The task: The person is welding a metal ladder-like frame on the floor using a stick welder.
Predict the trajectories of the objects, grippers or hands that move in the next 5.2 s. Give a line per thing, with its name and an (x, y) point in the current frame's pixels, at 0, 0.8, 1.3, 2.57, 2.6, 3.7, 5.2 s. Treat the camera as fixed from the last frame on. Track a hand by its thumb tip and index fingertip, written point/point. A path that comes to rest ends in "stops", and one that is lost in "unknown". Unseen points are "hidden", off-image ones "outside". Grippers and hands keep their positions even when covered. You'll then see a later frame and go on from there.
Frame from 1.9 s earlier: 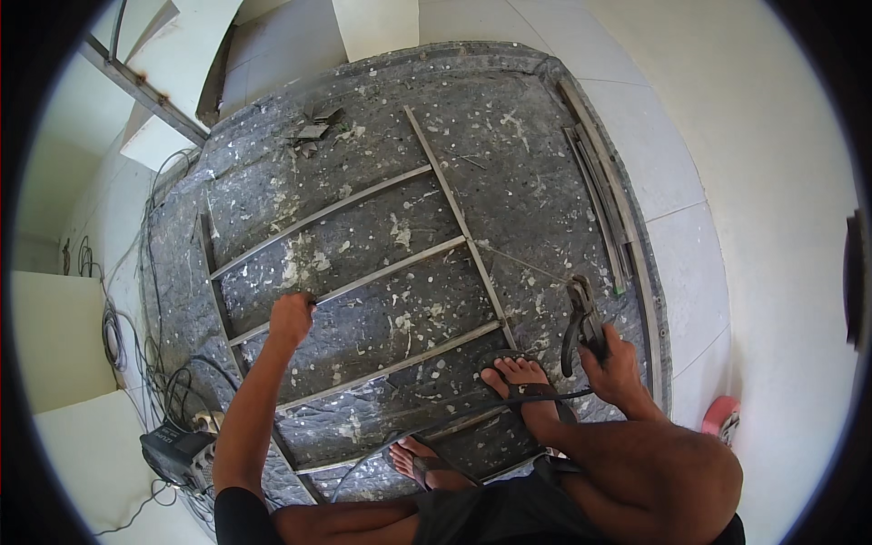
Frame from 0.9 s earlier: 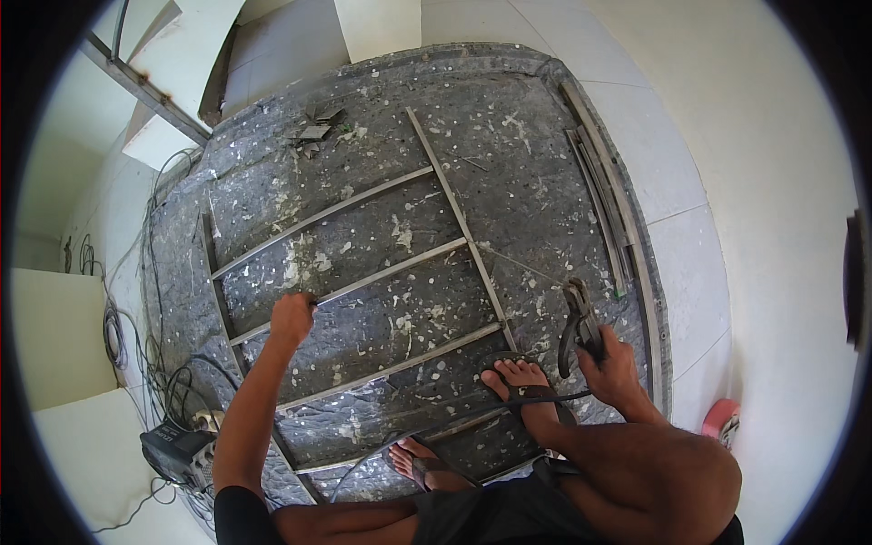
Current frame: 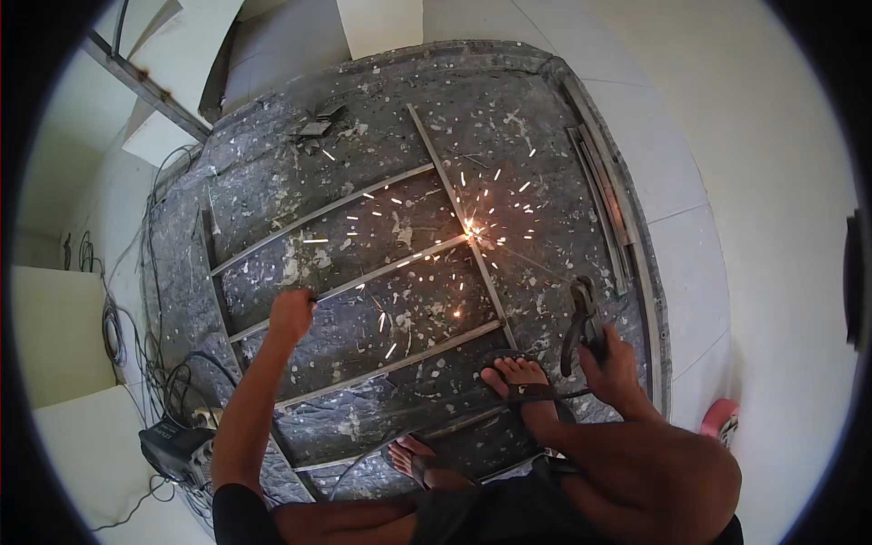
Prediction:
black electrode holder with welding rod: (586, 317) (584, 319) (586, 320) (620, 274) (613, 285) (554, 312) (545, 292)
left hand: (315, 304)/(313, 302) (313, 305)/(311, 301) (314, 305)/(312, 301) (315, 305)/(312, 301) (315, 305)/(311, 302) (465, 248)/(486, 256) (459, 220)/(470, 229)
right hand: (580, 350)/(596, 335) (581, 353)/(595, 339) (578, 352)/(590, 342) (623, 312)/(635, 300) (613, 321)/(627, 308) (564, 344)/(546, 328) (534, 347)/(549, 283)

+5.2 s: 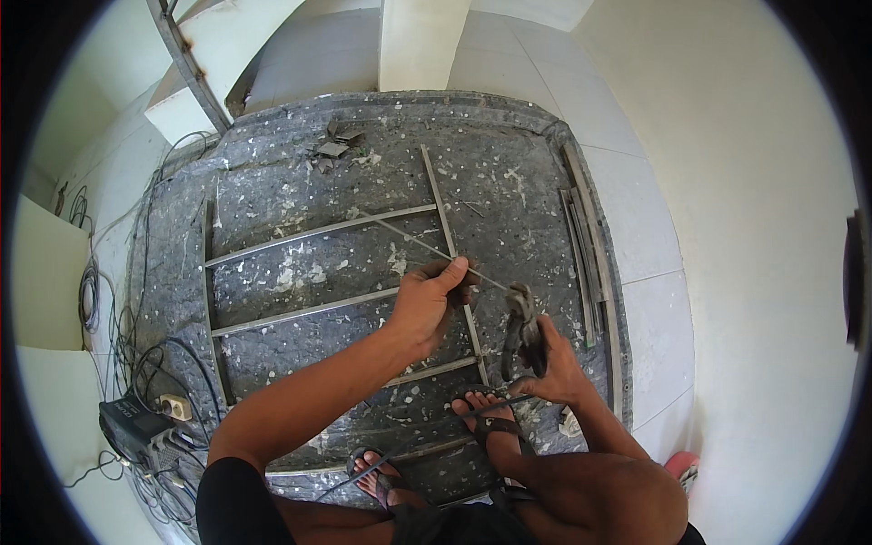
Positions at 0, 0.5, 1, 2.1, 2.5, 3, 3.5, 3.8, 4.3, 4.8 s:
black electrode holder with welding rod: (526, 331) (560, 381) (548, 385) (546, 386) (543, 386) (577, 357) (547, 388) (540, 385) stops
left hand: (462, 258)/(469, 268) (344, 324)/(339, 298) (309, 313)/(313, 306) stops
right hand: (511, 379)/(530, 324) (556, 402)/(568, 387) (545, 404)/(555, 390) (544, 405)/(555, 394) (542, 405)/(552, 393) (562, 378)/(560, 384) (547, 407)/(557, 390) (543, 406)/(552, 388) stops

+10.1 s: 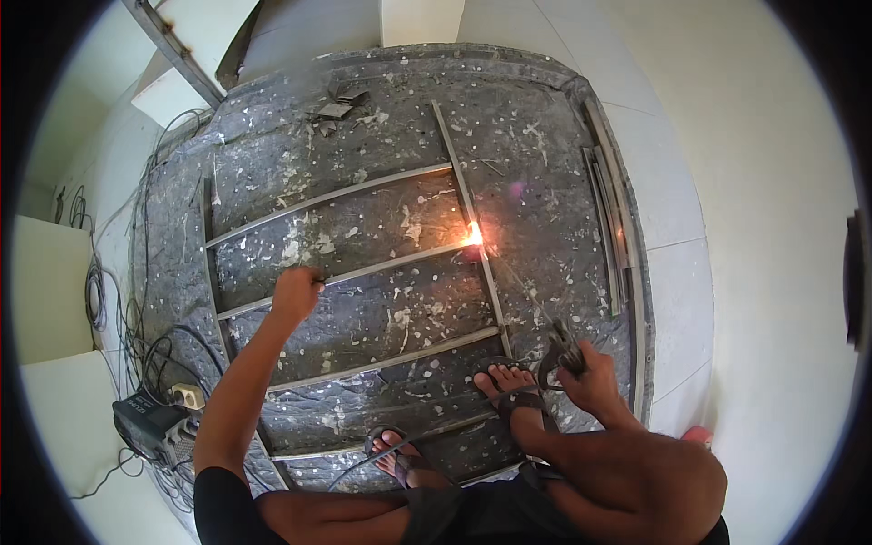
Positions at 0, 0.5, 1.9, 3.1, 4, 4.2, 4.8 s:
black electrode holder with welding rod: (565, 349) (563, 346) (563, 352) (564, 349) (544, 247) (543, 246) (559, 247)
left hand: (323, 287)/(320, 282) (322, 287)/(321, 282) (322, 287)/(321, 281) (321, 287)/(321, 281) (322, 290)/(320, 281) (303, 245)/(296, 221) (305, 256)/(301, 236)
right hand: (561, 370)/(572, 354) (562, 369)/(573, 354) (561, 374)/(572, 357) (560, 374)/(572, 357) (546, 271)/(555, 260) (544, 270)/(555, 261) (553, 269)/(564, 259)

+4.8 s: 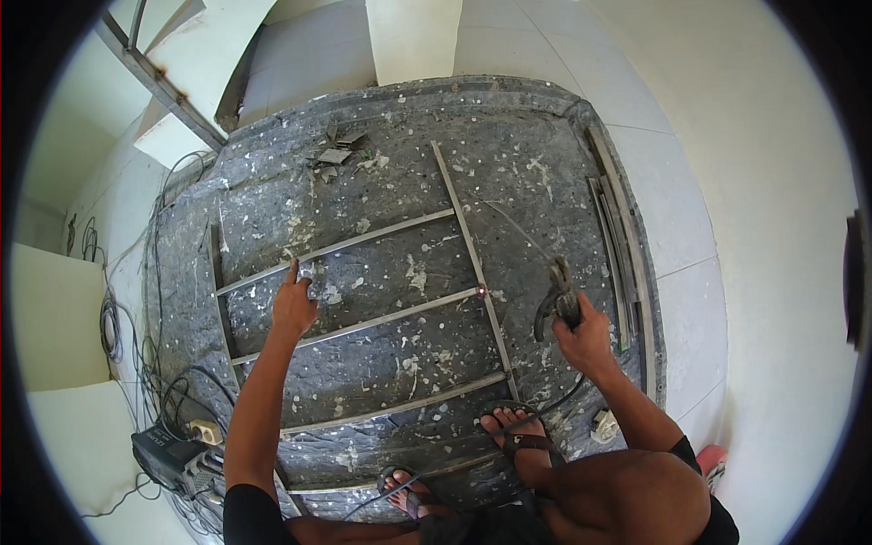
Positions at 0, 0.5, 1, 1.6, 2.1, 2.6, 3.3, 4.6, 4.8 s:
black electrode holder with welding rod: (563, 296) (602, 291) (590, 281) (585, 297) (598, 297) (452, 300) (296, 384) stops
left hand: (313, 304)/(309, 284) (308, 268)/(306, 261) (308, 265)/(307, 263) (336, 272)/(318, 243) (350, 286)/(333, 253) (329, 412)/(316, 405) (337, 394)/(332, 396) stops
right hand: (557, 318)/(568, 308) (587, 312)/(591, 305) (580, 300)/(591, 286) (578, 315)/(584, 296) (586, 321)/(598, 291) (475, 335)/(443, 300) (305, 400)/(307, 385) (310, 403)/(305, 379) (309, 404)/(309, 387)

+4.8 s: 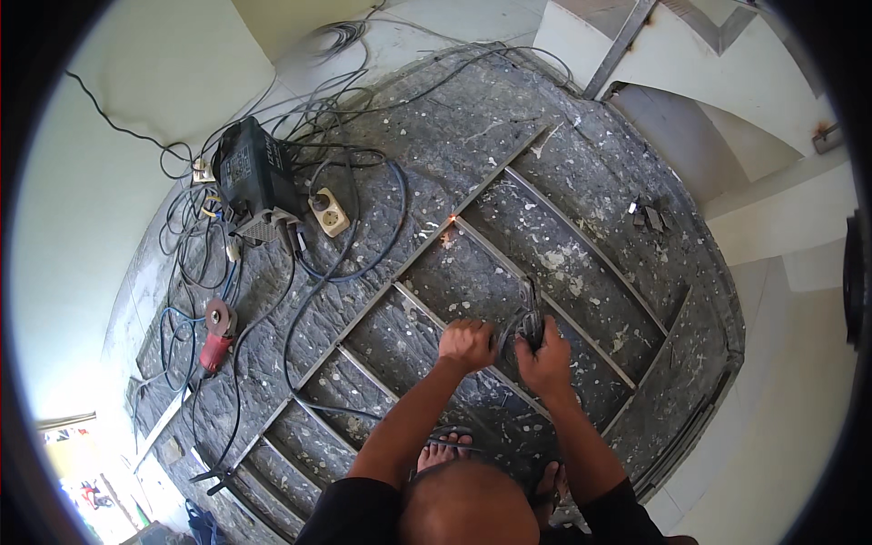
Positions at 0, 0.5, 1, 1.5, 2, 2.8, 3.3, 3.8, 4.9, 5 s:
black electrode holder with welding rod: (529, 316) (534, 318) (528, 315) (528, 316) (560, 262) (509, 325) (507, 316) (513, 320) stops
right hand: (520, 336)/(534, 326) (521, 336)/(534, 326) (518, 337)/(532, 324) (517, 334)/(531, 327) (540, 291)/(545, 291) (504, 343)/(523, 332) (504, 342)/(520, 330) (506, 341)/(520, 324) stops

